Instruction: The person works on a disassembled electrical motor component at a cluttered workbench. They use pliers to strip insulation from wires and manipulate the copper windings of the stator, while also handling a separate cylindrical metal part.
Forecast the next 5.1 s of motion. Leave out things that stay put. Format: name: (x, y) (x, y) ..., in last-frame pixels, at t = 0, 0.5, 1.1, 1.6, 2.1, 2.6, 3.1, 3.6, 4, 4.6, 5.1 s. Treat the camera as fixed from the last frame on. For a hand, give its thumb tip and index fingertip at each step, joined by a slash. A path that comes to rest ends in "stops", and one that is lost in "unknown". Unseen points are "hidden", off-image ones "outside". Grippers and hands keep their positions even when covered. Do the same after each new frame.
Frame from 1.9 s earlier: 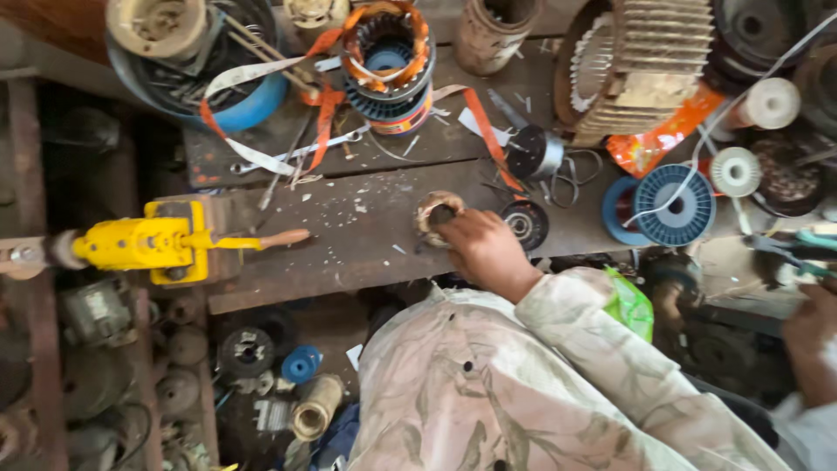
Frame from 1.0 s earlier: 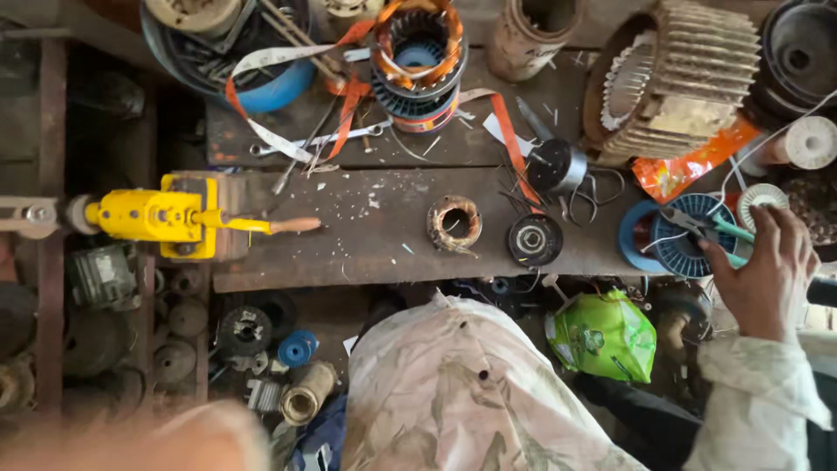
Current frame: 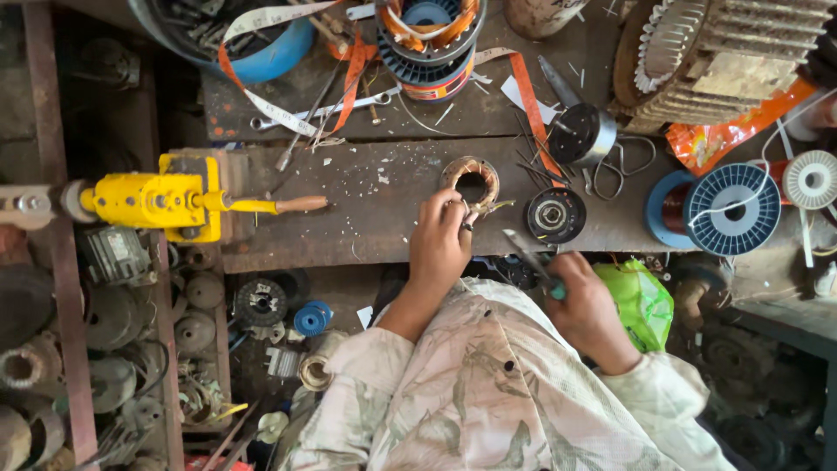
small copper-wound stator ring: (469, 186) (480, 181) (459, 181) (455, 177) (460, 177) (459, 174) (460, 176) (457, 178) (460, 175) (454, 180) (456, 183)
teal-handled cutting pliers: (539, 268) (522, 239) (523, 236) (528, 201) (551, 198) (549, 194) (549, 200) (549, 223) (554, 214) (547, 210) (540, 236)
left hand: (470, 221)/(465, 210) (474, 218)/(474, 196) (480, 210)/(463, 192) (459, 190)/(455, 187) (467, 198)/(460, 191) (465, 196)/(457, 189) (464, 198)/(459, 197) (465, 196)/(458, 193) (461, 184)/(453, 184) stops
right hand: (545, 291)/(549, 270) (540, 277)/(532, 251) (537, 288)/(524, 246) (527, 238)/(528, 212) (536, 235)/(543, 207) (530, 235)/(537, 207) (534, 230)/(549, 207) (534, 257)/(525, 247) (533, 240)/(540, 223) (534, 231)/(552, 210) (527, 256)/(519, 251)

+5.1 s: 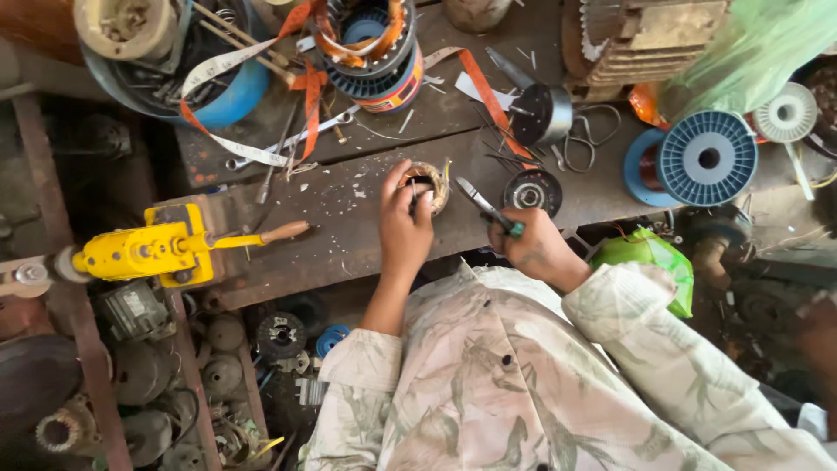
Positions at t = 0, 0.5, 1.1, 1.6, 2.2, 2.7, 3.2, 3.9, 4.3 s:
teal-handled cutting pliers: (497, 217) (524, 215) (508, 194) (502, 193) (490, 190) (500, 179) (500, 189) (509, 195) (501, 195)
left hand: (429, 193)/(426, 191) (432, 186)/(422, 188) (445, 207)/(434, 195) (446, 206)/(434, 196) (445, 208)/(436, 201) (445, 205)/(434, 194) (426, 189)/(424, 190) stops
right hand: (507, 243)/(498, 240) (549, 241)/(536, 219) (522, 210)/(522, 194) (505, 213)/(514, 181) (503, 207)/(515, 183) (528, 199)/(519, 186) (512, 200)/(519, 183) (507, 209)/(517, 197) (509, 212)/(512, 211)

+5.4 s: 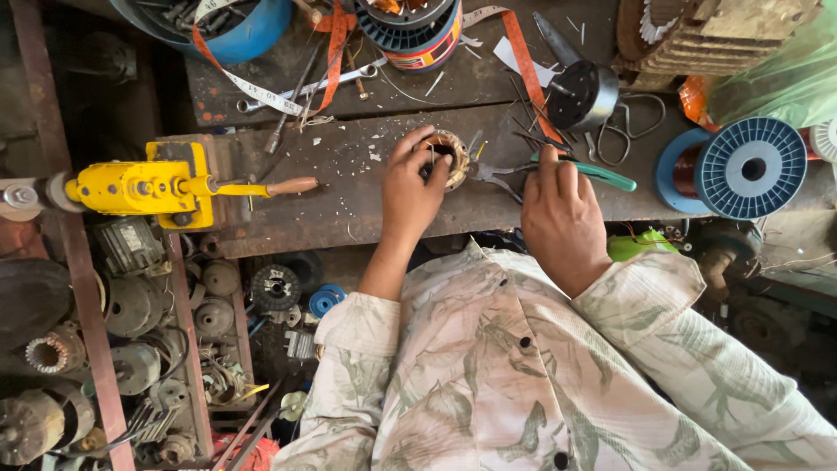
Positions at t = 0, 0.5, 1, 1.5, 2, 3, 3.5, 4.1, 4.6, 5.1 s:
small copper-wound stator ring: (441, 160) (441, 158) (441, 158) (439, 155) (441, 156) (439, 157) (442, 160) (451, 157) (457, 152) (450, 155)
teal-handled cutting pliers: (528, 177) (521, 178) (521, 187) (520, 163) (534, 171) (516, 153) (554, 138) (585, 155) (580, 163) (561, 162)
left hand: (447, 159)/(440, 157) (448, 164)/(441, 163) (456, 187)/(449, 166) (452, 177)/(447, 168) (443, 161)/(438, 150) (444, 163)/(440, 157) (448, 171)/(448, 156) (470, 175)/(457, 161) (462, 147)/(453, 148) (412, 129)/(415, 120)
right hand: (537, 198)/(545, 174) (523, 197)/(536, 178) (538, 202)/(529, 188) (542, 174)/(539, 166) (546, 188)/(546, 175) (538, 153)/(530, 146) (582, 167)/(568, 146) (599, 192)/(588, 164) (592, 204)/(586, 171) (573, 197)/(567, 170)

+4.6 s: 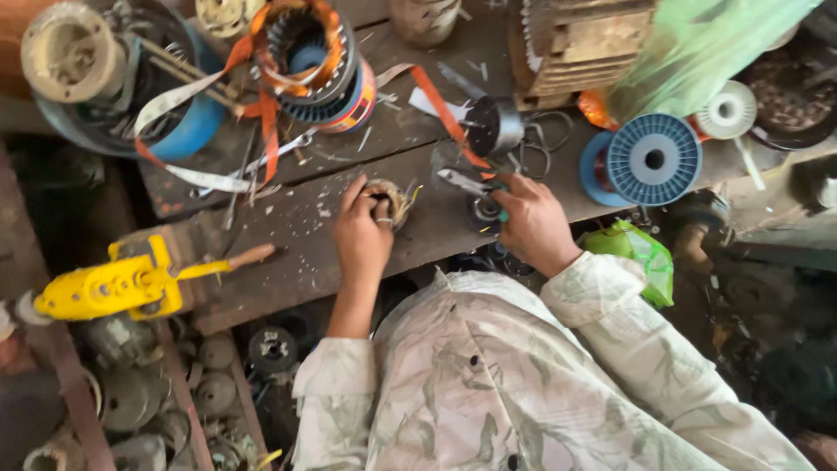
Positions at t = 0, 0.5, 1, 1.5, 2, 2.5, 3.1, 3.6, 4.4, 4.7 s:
teal-handled cutting pliers: (487, 191) (470, 194) (445, 165) (429, 177) (436, 184) stops
left hand: (385, 200)/(378, 203) (335, 196)/(336, 188) (396, 232)/(384, 211) (380, 199)/(359, 176) (384, 237)/(347, 184) (386, 239)/(349, 182) (389, 240)/(352, 181) stops
right hand: (509, 224)/(496, 196) (491, 222)/(478, 200) (453, 196)/(460, 175) (438, 208)/(441, 183) (387, 231)/(390, 221) (388, 237)/(402, 227) (391, 239)/(401, 226) (391, 237)/(393, 222) (396, 242)/(402, 227) (394, 244)/(402, 229)

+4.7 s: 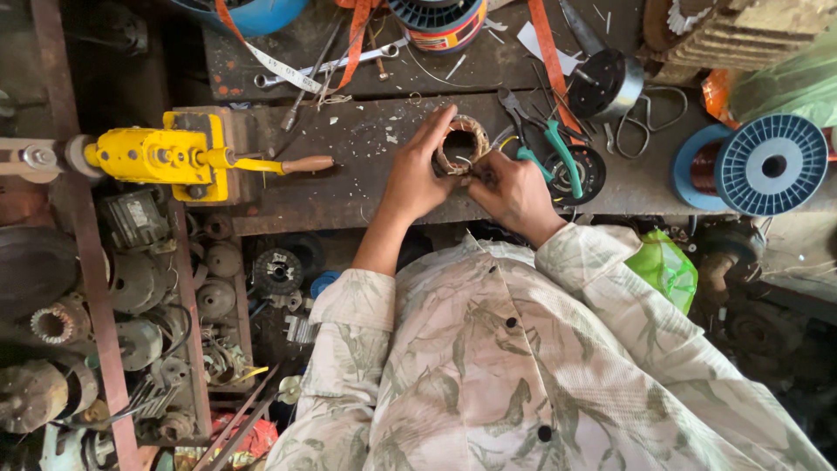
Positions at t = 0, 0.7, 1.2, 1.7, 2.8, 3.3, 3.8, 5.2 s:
teal-handled cutting pliers: (536, 135) (536, 135) (536, 135) (523, 129) (532, 174) (532, 159) (535, 159) (517, 173)
left hand: (466, 181)/(451, 102) (471, 173)/(462, 166) (459, 171)/(451, 165) (465, 174)/(457, 166) (469, 174)/(461, 170) (472, 171)/(462, 167) (472, 172)/(463, 168) (466, 173)/(450, 153)
right hand: (468, 182)/(480, 169) (486, 196)/(478, 173) (535, 182)/(535, 163) (524, 152)/(542, 130) (553, 199)/(540, 175) (566, 181)/(527, 159) (563, 178)/(538, 154) (522, 194)/(528, 183)

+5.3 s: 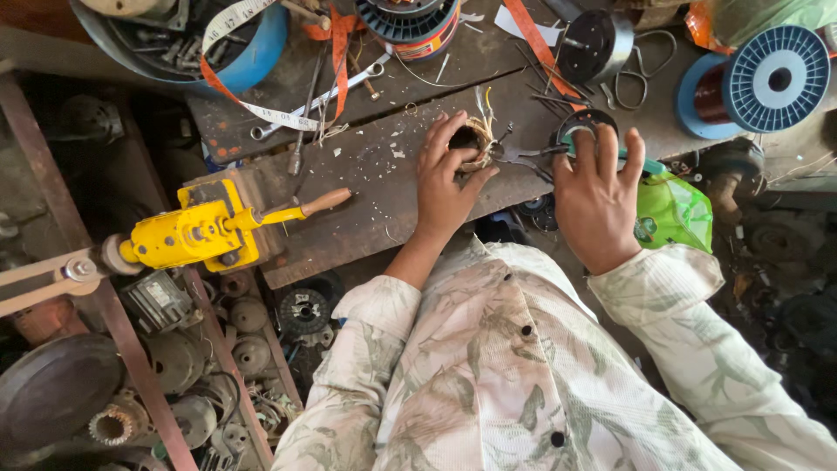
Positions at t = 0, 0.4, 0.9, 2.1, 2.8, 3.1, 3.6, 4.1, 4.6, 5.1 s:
teal-handled cutting pliers: (552, 158) (551, 156) (547, 162) (553, 146) (560, 149) (566, 161) (557, 172) (565, 216) (552, 206) (552, 174)
left hand: (494, 172)/(476, 159) (494, 173)/(478, 161) (499, 173)/(480, 159) (495, 175)/(483, 157) (497, 167)/(484, 152) (498, 168)/(487, 156) (500, 176)/(489, 156) (503, 178)/(489, 161) (506, 152)/(493, 156) (481, 152)/(476, 150)
right hand: (564, 175)/(567, 162) (567, 173)/(567, 167) (574, 182)/(554, 160) (578, 150)/(571, 143) (587, 165)/(579, 151) (582, 178)/(579, 168) (572, 182)/(580, 171) (566, 238)/(557, 220) (554, 229)/(549, 208) (568, 192)/(558, 167)

